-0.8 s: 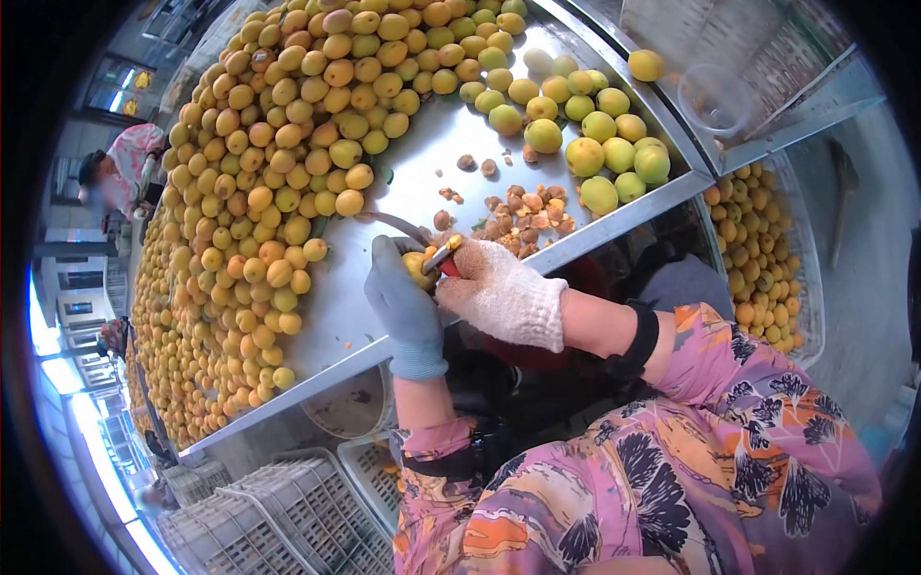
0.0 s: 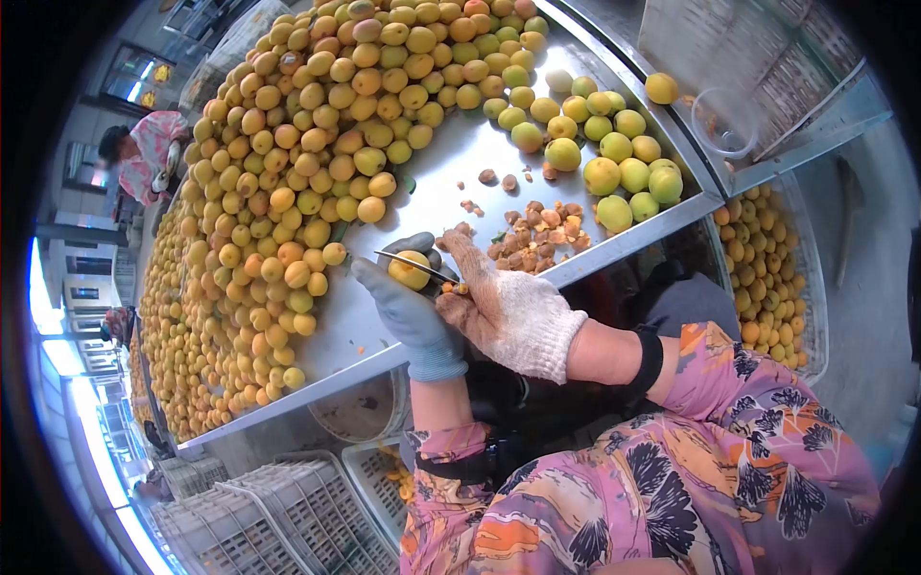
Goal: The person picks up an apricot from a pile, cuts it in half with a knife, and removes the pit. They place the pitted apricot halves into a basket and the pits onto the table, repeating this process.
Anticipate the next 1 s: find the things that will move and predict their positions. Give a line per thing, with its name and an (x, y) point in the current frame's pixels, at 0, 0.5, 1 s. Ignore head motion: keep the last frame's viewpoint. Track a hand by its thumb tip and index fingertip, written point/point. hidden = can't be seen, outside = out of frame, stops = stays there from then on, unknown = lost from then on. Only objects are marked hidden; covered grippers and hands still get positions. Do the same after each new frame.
yellow apricot: (409, 270) (415, 249) (413, 248)
curved knife with red handle: (433, 275) (429, 244) (437, 250)
left hand: (349, 265)/(419, 244) (393, 243)/(425, 214) (380, 245)/(436, 218)
right hand: (448, 299)/(459, 237) (442, 275)/(456, 232) (451, 275)/(464, 225)

